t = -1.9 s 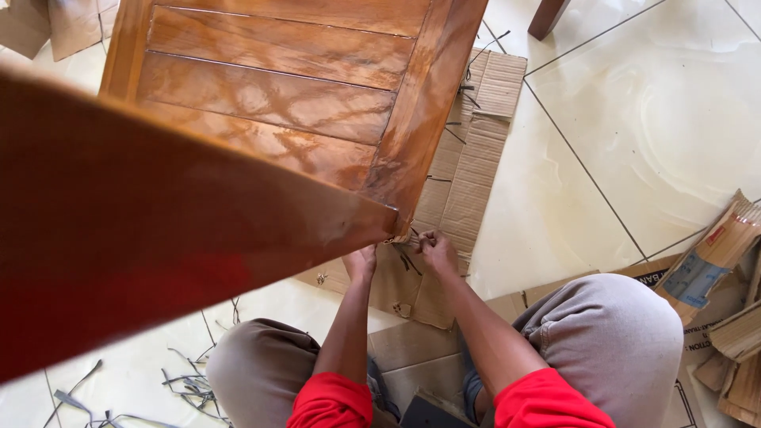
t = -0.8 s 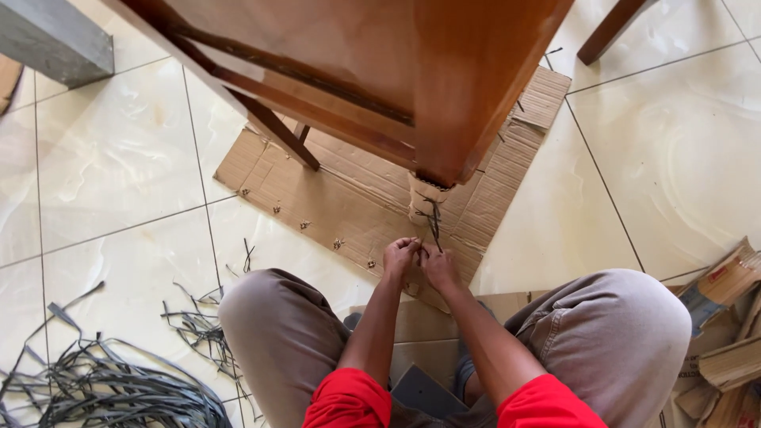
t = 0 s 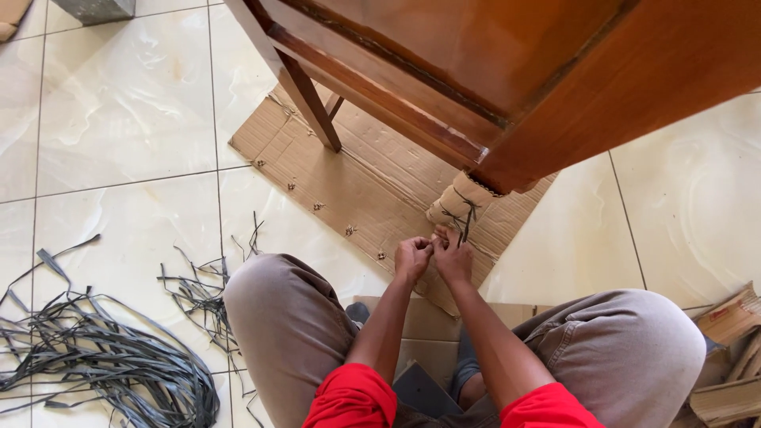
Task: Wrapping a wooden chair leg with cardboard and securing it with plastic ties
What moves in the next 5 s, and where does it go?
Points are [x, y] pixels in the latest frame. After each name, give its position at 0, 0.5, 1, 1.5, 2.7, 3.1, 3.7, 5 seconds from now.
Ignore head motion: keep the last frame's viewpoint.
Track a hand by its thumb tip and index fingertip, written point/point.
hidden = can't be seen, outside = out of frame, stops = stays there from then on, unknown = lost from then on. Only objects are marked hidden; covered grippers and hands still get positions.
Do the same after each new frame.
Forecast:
left hand: [434, 250]/[435, 246] [431, 249]/[434, 241] [433, 250]/[433, 244] [429, 235]/[428, 238] [434, 239]/[436, 227] [429, 239]/[429, 234] [418, 225]/[419, 225] [429, 237]/[431, 234]
right hand: [435, 235]/[437, 228] [434, 235]/[434, 233] [436, 240]/[431, 236] [439, 242]/[434, 238] [439, 239]/[438, 237] [443, 237]/[443, 232] [462, 230]/[464, 233] [439, 232]/[433, 229]

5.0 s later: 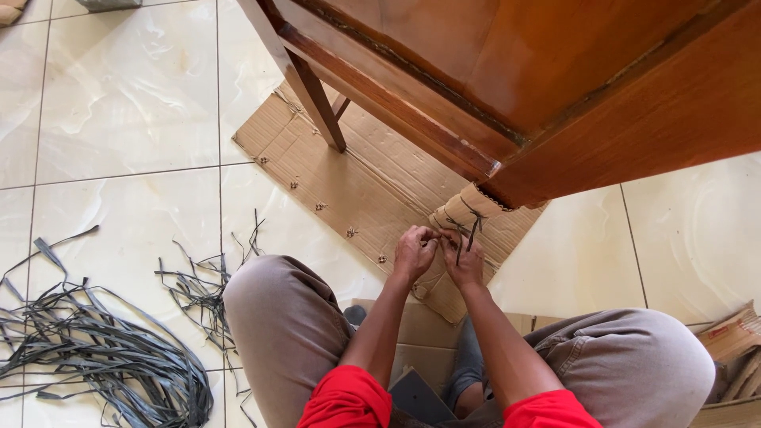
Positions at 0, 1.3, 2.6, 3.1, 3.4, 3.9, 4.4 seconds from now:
left hand: [433, 243]/[436, 239] [434, 237]/[436, 237] [430, 236]/[434, 236] [432, 239]/[436, 233] [435, 238]/[438, 233] [431, 231]/[435, 229] [429, 227]/[432, 226]
right hand: [445, 239]/[439, 235] [440, 232]/[441, 238] [439, 240]/[437, 234] [441, 237]/[440, 235] [436, 243]/[438, 239] [438, 240]/[440, 240] [448, 248]/[450, 253]

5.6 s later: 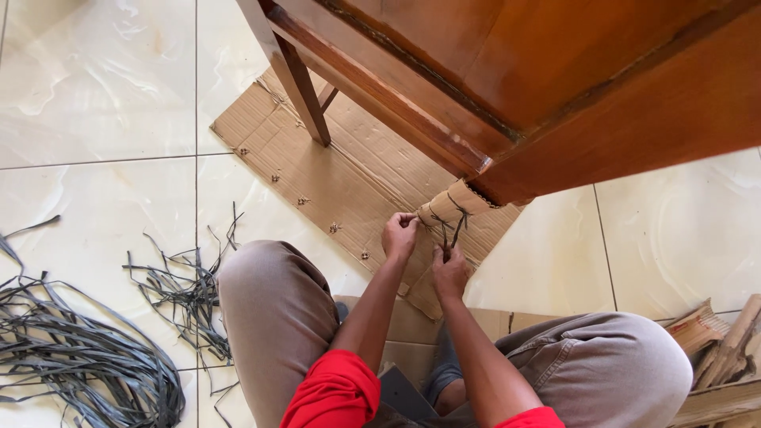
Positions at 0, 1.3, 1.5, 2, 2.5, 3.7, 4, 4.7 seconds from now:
wooden chair: [470, 89] [461, 44] [456, 39] [471, 2] [469, 8] [470, 12] [482, 1] [500, 11]
flat cardboard sheet: [363, 184] [363, 184] [363, 184] [385, 165] [385, 167] [409, 185] [420, 170] [421, 169]
black plastic tie: [433, 219] [531, 122] stops
left hand: [418, 222]/[415, 220] [254, 23]/outside [248, 10]/[264, 1] [253, 2]/outside outside [348, 132]/[326, 136] [382, 151]/[356, 145] [442, 193]/[427, 163]
right hand: [436, 246]/[441, 251] [521, 186]/[545, 162] [523, 180]/[548, 147] [550, 135]/[571, 91] [545, 139]/[561, 105] [606, 113]/[640, 94] [610, 86]/[660, 54] [648, 53]/[714, 4]

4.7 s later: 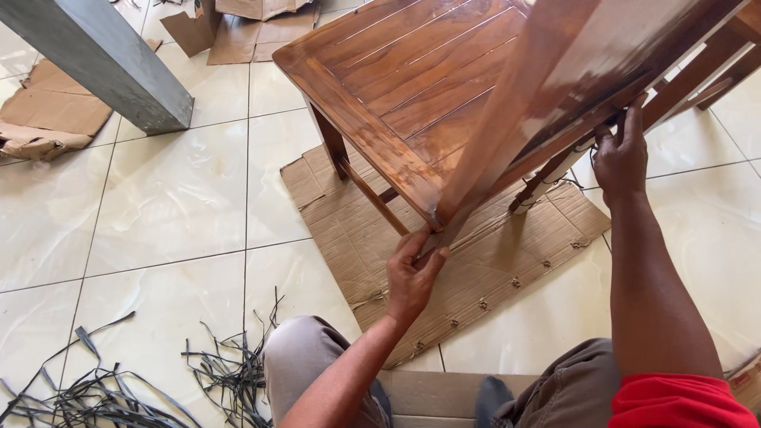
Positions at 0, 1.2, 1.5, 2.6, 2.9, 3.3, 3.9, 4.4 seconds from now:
curled cardboard strip with label: [746, 406] [746, 406] [746, 406] [746, 406] [746, 406] [746, 406] [746, 406] [719, 426]
left hand: [446, 252]/[432, 228] [476, 260]/[459, 213] [475, 260]/[458, 211] [476, 307]/[470, 299] [472, 321]/[478, 310] [499, 337]/[495, 323] [558, 366]/[559, 350] [553, 361]/[555, 345]
right hand: [604, 130]/[642, 93] [514, 188]/[525, 175] [507, 193]/[516, 178] [476, 289]/[472, 279] [482, 318]/[483, 306] [503, 341]/[503, 332] [601, 411]/[604, 405] outside

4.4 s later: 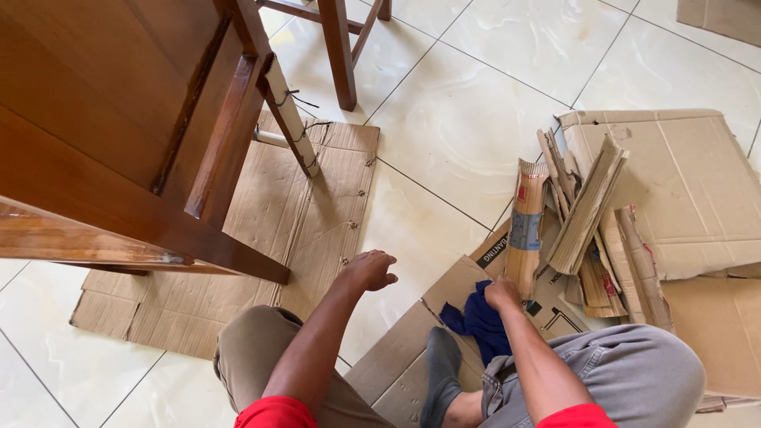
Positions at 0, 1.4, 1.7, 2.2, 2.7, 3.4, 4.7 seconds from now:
curled cardboard strip with label: [524, 228] [440, 224] [422, 205] [331, 271] [206, 274] [196, 251] [166, 265]
curled corrugated cardboard strip: hidden [421, 214] [398, 207] stops
left hand: [393, 278]/[393, 263] [389, 277]/[389, 264] [394, 257]/[385, 234] [344, 271]/[335, 236] [246, 272]/[217, 242] [240, 255]/[222, 241] [230, 258]/[220, 243]
right hand: [495, 284]/[495, 281] [430, 279]/[440, 270] [407, 285]/[410, 281] [371, 312]/[367, 305] [261, 269]/[265, 246] [244, 264]/[256, 240] [180, 269]/[217, 228]

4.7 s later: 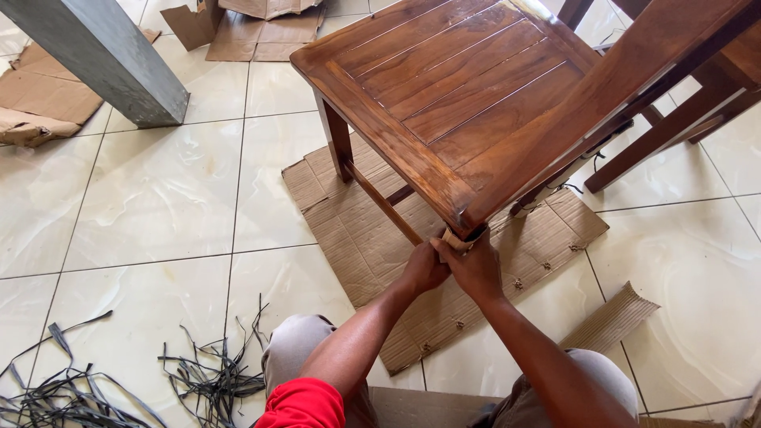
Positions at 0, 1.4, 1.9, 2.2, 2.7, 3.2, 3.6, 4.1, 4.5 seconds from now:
wooden chair: [487, 113] [487, 113] [489, 113] [485, 116] [487, 109] [490, 105] [487, 103] [474, 101] [444, 105]
flat cardboard sheet: [434, 238] [434, 238] [434, 238] [434, 238] [434, 238] [434, 238] [434, 238] [420, 240] [391, 255]
left hand: [455, 256]/[453, 236] [456, 259]/[459, 231] [400, 177]/[412, 168] [402, 166]/[417, 164] [405, 163]/[419, 165] [409, 161]/[415, 163] [408, 157]/[416, 157] [380, 154]/[407, 155] [363, 174]/[385, 169]
right hand: [429, 240]/[468, 226] [446, 229]/[474, 222] [448, 236]/[476, 225] [451, 235]/[475, 223] [454, 233]/[474, 217] [451, 229]/[475, 217] stops

